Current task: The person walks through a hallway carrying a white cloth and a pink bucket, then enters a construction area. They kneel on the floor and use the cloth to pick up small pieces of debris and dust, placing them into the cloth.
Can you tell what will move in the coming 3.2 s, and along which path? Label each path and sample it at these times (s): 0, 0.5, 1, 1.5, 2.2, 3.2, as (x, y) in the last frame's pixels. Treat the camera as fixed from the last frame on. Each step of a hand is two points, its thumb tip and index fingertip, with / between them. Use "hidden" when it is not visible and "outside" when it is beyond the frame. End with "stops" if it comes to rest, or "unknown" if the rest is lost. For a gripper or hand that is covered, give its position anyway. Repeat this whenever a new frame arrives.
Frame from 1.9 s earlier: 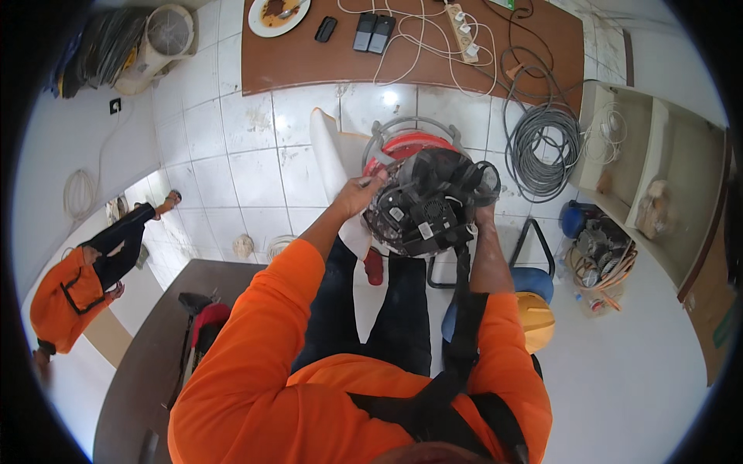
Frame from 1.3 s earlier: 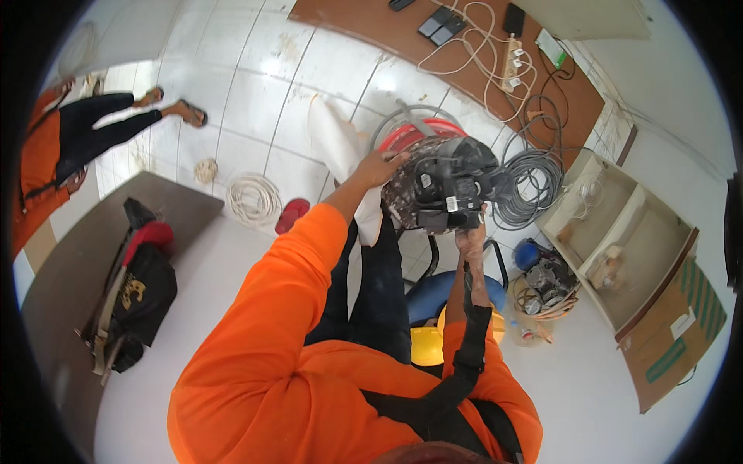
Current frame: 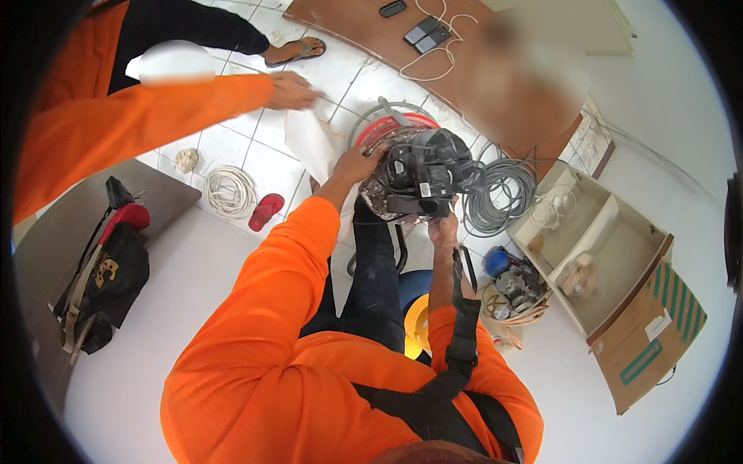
paint-spattered stool piled with black chargers and straps: (414, 176) (412, 177) (413, 176) (403, 178) (408, 176) (410, 156)
white cloth sheet: (313, 145) (325, 167) (344, 210) (343, 199) stops
left hand: (385, 147)/(366, 151) (388, 147)/(370, 154) (386, 141)/(375, 143) (380, 138)/(367, 146) (392, 137)/(377, 128) (383, 127)/(368, 131)
right hand: (457, 198)/(441, 192) (454, 198)/(436, 195) (459, 195)/(438, 191) (454, 189)/(436, 186) (457, 187)/(438, 183) (451, 170)/(437, 173)

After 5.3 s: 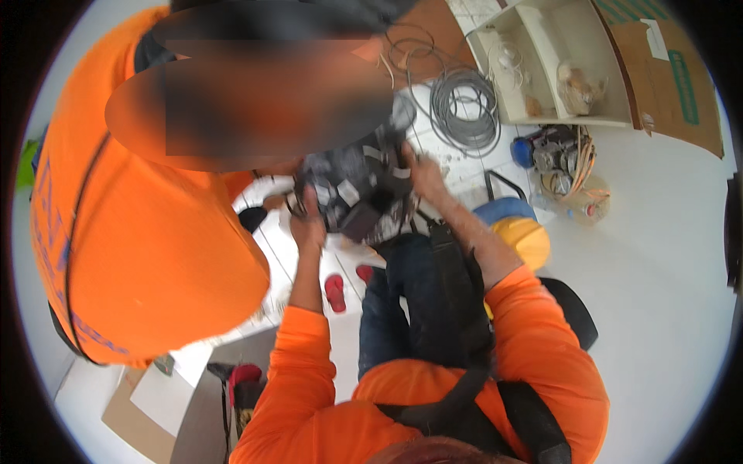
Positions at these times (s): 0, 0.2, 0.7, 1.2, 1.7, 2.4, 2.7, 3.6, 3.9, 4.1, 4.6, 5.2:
paint-spattered stool piled with black chargers and straps: (358, 188) (348, 177) (357, 186) (345, 229) (338, 297) (427, 244) (471, 205) (450, 160) (422, 159) (419, 158) stops
white cloth sheet: (342, 246) (276, 237) (275, 238) (345, 315) (346, 372) (318, 301) (358, 271) (380, 220) (372, 208) (374, 209) (375, 210) (388, 217)
left hand: (310, 186)/(311, 195) (309, 196)/(302, 205) (310, 212)/(311, 213) (283, 265)/(296, 255) (281, 347)/(287, 330) (385, 282)/(369, 282) (441, 244)/(414, 251) (423, 188)/(408, 201) (399, 178)/(391, 190) (393, 172)/(389, 184) (395, 169)/(396, 179) (398, 170)/(397, 181)
right hand: (405, 144)/(412, 166) (405, 148)/(411, 162) (416, 153)/(417, 170) (431, 200)/(431, 215) (413, 275)/(412, 273) (495, 226)/(482, 227) (522, 189)/(510, 190) (492, 126)/(486, 129) (460, 122)/(458, 129) (452, 122)/(452, 131) (451, 117)/(451, 123) (482, 110)/(478, 110)

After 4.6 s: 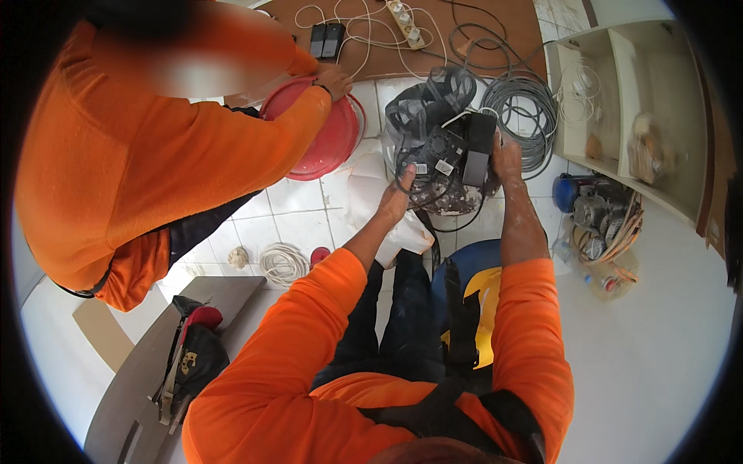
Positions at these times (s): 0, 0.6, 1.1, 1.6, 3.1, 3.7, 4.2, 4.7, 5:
white cloth sheet: (374, 203) (385, 215) (365, 220) (388, 210) (339, 261) (314, 288) (288, 329) (261, 320) (256, 313)
left hand: (409, 166)/(411, 176) (411, 169)/(412, 179) (389, 223)/(374, 208) (438, 234)/(435, 216) (346, 296)/(332, 283) (306, 316)/(303, 312) (258, 339)/(264, 334) (226, 318)/(233, 313) (224, 314)/(232, 308)
right hand: (494, 127)/(494, 134) (532, 133)/(528, 131) (488, 161)/(504, 158) (443, 166)/(478, 146) (401, 255)/(398, 239) (431, 262)/(437, 251) (433, 253)/(441, 246) (416, 254)/(427, 249) (376, 261)/(386, 257)

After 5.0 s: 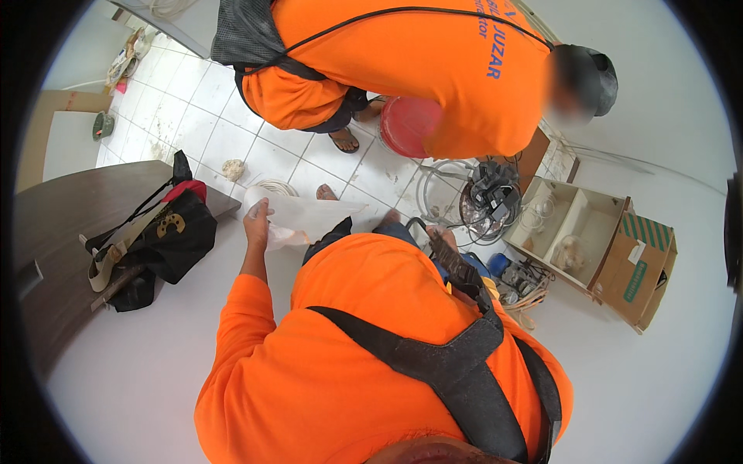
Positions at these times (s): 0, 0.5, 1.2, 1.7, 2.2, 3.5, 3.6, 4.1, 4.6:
white cloth sheet: (300, 218) (291, 213) (273, 166) (253, 164) (311, 190) (264, 158) (260, 148) (230, 104) (181, 82)
left hand: (265, 200)/(266, 201) (269, 202)/(267, 201) (244, 146)/(235, 142) (251, 151)/(244, 148) (296, 200)/(287, 198) (254, 149)/(257, 148) (243, 137)/(246, 137) (194, 106)/(197, 113) (154, 97)/(161, 112)
right hand: (427, 228)/(426, 231) (440, 225)/(441, 228) (432, 205)/(437, 208) (420, 188)/(425, 193) (427, 199)/(430, 202) (389, 138)/(396, 142) (385, 130)/(393, 135) (364, 87)/(376, 97) (327, 44)/(339, 48)

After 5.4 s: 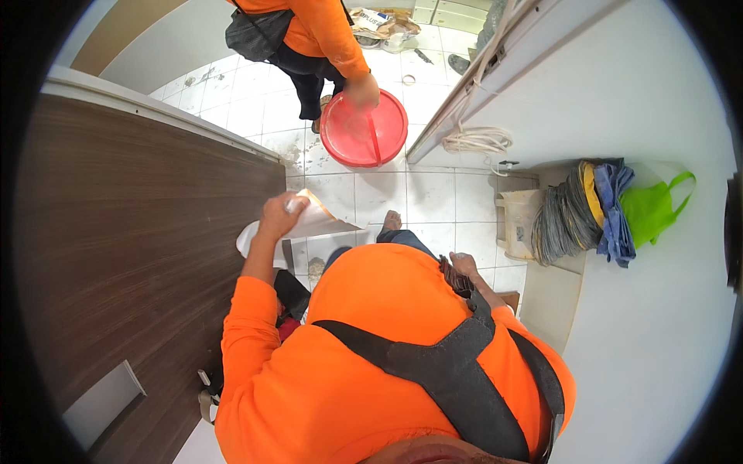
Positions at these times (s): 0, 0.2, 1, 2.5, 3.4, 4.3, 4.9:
white cloth sheet: (311, 220) (302, 196) (276, 116) (324, 22) outside (522, 27) (553, 47)
left hand: (306, 203)/(297, 197) (288, 165)/(283, 166) (266, 77)/(263, 87) outside outside (528, 15)/(528, 13) (569, 35)/(559, 37)
right hand: (447, 255)/(452, 260) (443, 226)/(444, 238) (400, 179)/(405, 191) (324, 150)/(320, 161) (394, 117)/(384, 129) (453, 110)/(440, 112) (511, 123)/(498, 125)

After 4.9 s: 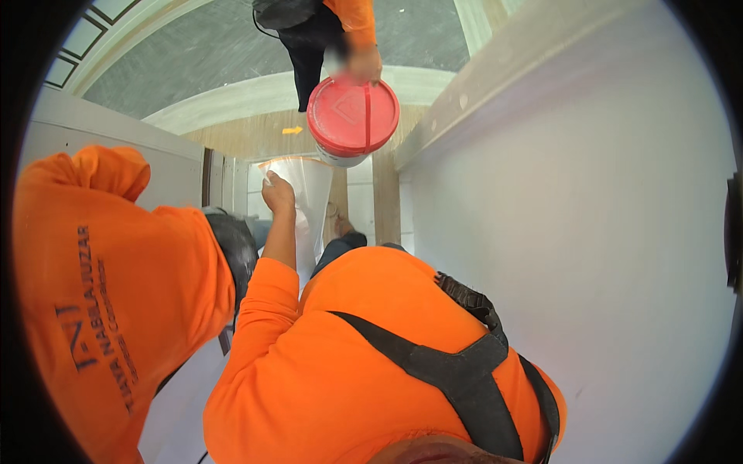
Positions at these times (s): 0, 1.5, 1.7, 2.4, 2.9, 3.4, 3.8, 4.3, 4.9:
white cloth sheet: (304, 203) (429, 32) (452, 26) (512, 16) (580, 46) (599, 43) (610, 51) (628, 60) (640, 76)
left hand: (269, 170)/(269, 177) (448, 59)/(440, 55) (474, 52)/(468, 53) (534, 45)/(532, 47) (586, 51)/(585, 52) (600, 39)/(598, 41) (613, 50)/(612, 52) (627, 54)/(626, 56) (640, 73)/(639, 74)
right hand: (435, 273)/(434, 282) (452, 124)/(443, 129) (478, 97)/(471, 103) (601, 36)/(613, 43) (589, 52)/(589, 55) (616, 41)/(615, 41) (662, 58)/(657, 55) (677, 89)/(678, 81) (683, 100)/(683, 91)

